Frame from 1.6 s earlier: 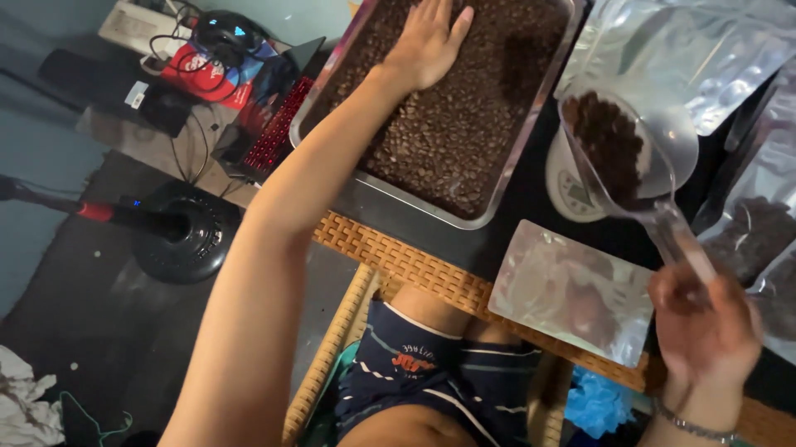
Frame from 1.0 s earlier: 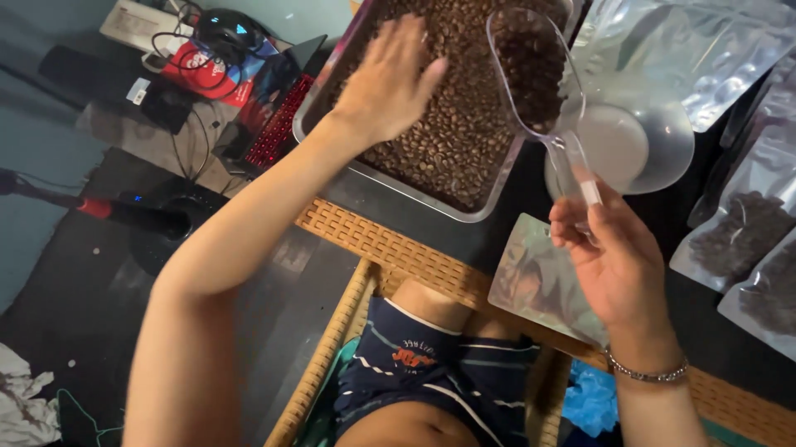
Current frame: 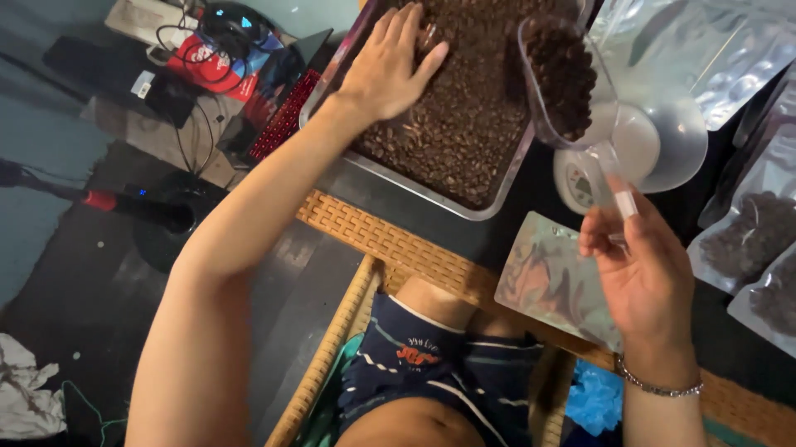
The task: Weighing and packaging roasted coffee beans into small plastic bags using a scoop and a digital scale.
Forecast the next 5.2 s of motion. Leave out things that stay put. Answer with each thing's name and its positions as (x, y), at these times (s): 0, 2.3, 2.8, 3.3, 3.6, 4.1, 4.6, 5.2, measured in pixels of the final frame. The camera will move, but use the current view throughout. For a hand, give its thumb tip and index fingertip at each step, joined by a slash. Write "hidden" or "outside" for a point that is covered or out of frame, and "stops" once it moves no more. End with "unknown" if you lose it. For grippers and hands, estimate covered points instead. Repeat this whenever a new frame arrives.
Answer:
clear plastic scoop: (572, 106) (574, 135) (574, 130) (623, 122) (755, 106) (775, 116) (753, 139) (758, 143)
right hand: (639, 221)/(614, 181) (651, 245)/(611, 202) (650, 243)/(616, 198) (711, 242)/(676, 200) outside outside outside outside

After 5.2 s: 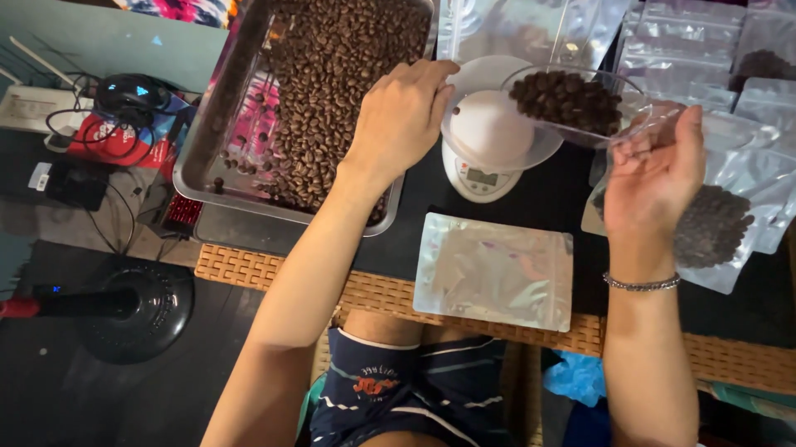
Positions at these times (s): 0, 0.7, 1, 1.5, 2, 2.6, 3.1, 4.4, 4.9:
clear plastic scoop: (591, 106) (593, 117) (591, 119) (602, 118) (608, 117) (613, 118) (605, 121) (600, 112) (619, 110)
left hand: (447, 88)/(452, 69) (464, 93)/(463, 75) (459, 92)/(462, 77) (463, 91)/(462, 74) stops
right hand: (692, 110)/(659, 132) (698, 109)/(672, 126) (692, 108)/(674, 129) (705, 107)/(691, 122) (711, 107)/(693, 124) (715, 110)/(699, 128) (708, 111)/(694, 123) (699, 111)/(670, 131) (728, 113)/(702, 127)

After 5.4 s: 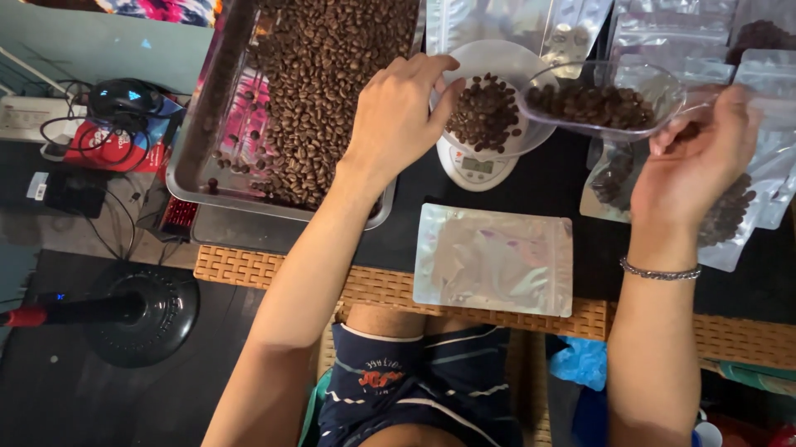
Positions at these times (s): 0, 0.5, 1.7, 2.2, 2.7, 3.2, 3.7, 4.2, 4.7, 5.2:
clear plastic scoop: (616, 99) (622, 100) (574, 99) (609, 88) (603, 95) (588, 88) (569, 90) (608, 94) (619, 97) (621, 97)
right hand: (726, 95)/(704, 116) (727, 98)/(707, 119) (665, 96)/(641, 109) (717, 95)/(693, 112) (698, 90)/(676, 112) (674, 94)/(661, 101) (647, 99)/(644, 102) (703, 94)/(695, 102) (717, 100)/(716, 109) (719, 103)/(719, 105)

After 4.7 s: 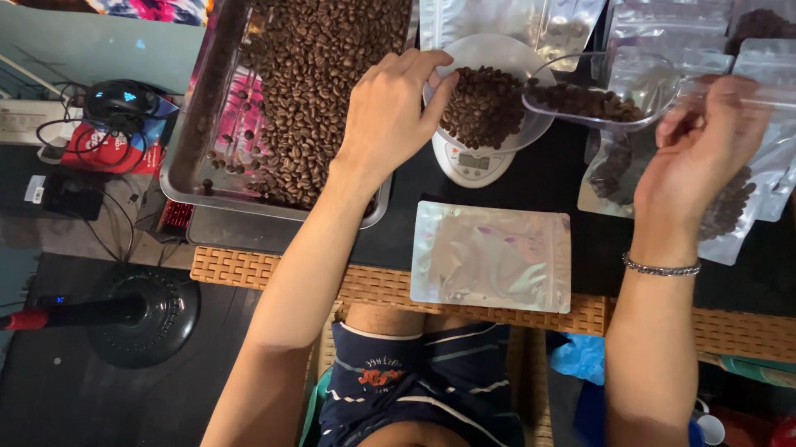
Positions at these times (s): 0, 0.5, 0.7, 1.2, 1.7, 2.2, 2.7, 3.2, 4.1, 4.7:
clear plastic scoop: (616, 89) (618, 89) (619, 88) (608, 90) (613, 89) (605, 102) (600, 94) (566, 89) (352, 94) (352, 94)
left hand: (451, 79)/(448, 62) (451, 80)/(449, 62) (450, 79)/(448, 62) (450, 80)/(448, 62) (450, 82)/(452, 74) (465, 100)/(463, 86) (455, 91)/(458, 79) (482, 90)/(481, 61) (299, 9)/(311, 25) (335, 48)/(325, 17)
right hand: (715, 91)/(714, 100) (717, 94)/(717, 96) (727, 88)/(713, 101) (713, 85)/(696, 103) (718, 90)/(700, 105) (706, 91)/(688, 107) (700, 84)/(682, 103) (677, 88)/(644, 97) (524, 214)/(473, 169) (527, 265)/(564, 236)

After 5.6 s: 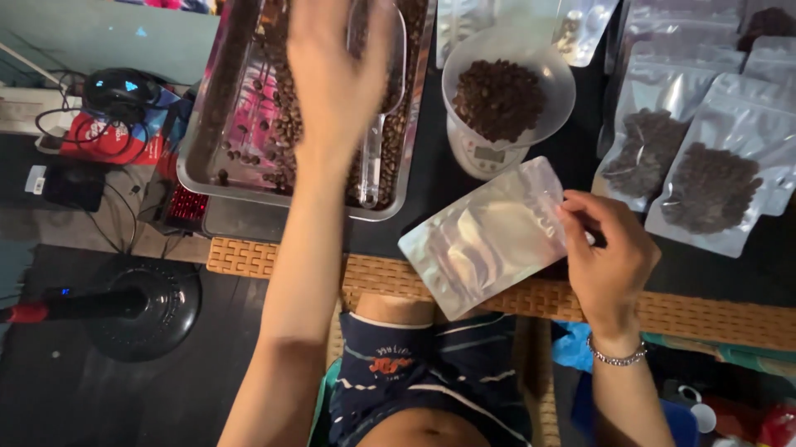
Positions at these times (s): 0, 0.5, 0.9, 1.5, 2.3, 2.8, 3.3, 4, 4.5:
translucent plastic bowl: (509, 89) (509, 89) (509, 89) (509, 89) (505, 91) (542, 73) (552, 69) (564, 68) (563, 66)
silver zip pouch: (489, 236) (461, 291) (466, 298) (495, 274) (503, 245) (503, 230) (505, 222) stops
left hand: (393, 13)/outside (488, 240)/(493, 224) (488, 252)/(483, 245) (496, 186)/(527, 210) (531, 176)/(554, 194) (515, 163)/(563, 190) (496, 142)/(538, 158) (485, 133)/(526, 134) (467, 128)/(519, 120)
right hand: (566, 205)/(570, 198) (517, 245)/(518, 232) (506, 260)/(509, 269) (524, 191)/(518, 214) (548, 87)/(548, 96) (602, 85)/(582, 74) (622, 86)/(610, 66) (632, 85)/(615, 54) (631, 86)/(621, 51)

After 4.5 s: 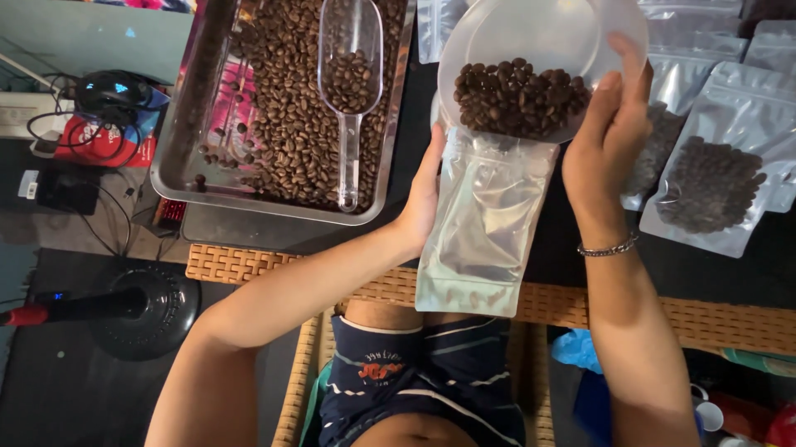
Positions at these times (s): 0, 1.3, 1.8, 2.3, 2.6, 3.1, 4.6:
translucent plastic bowl: (542, 60) (548, 64) (551, 67) (557, 66) (557, 64) (553, 67) (556, 71)
right hand: (614, 80)/(606, 42) (625, 84)/(621, 46) (629, 86)/(629, 45) (632, 86)/(631, 46) (633, 86)/(633, 46) (636, 88)/(634, 47) (637, 92)/(643, 49)

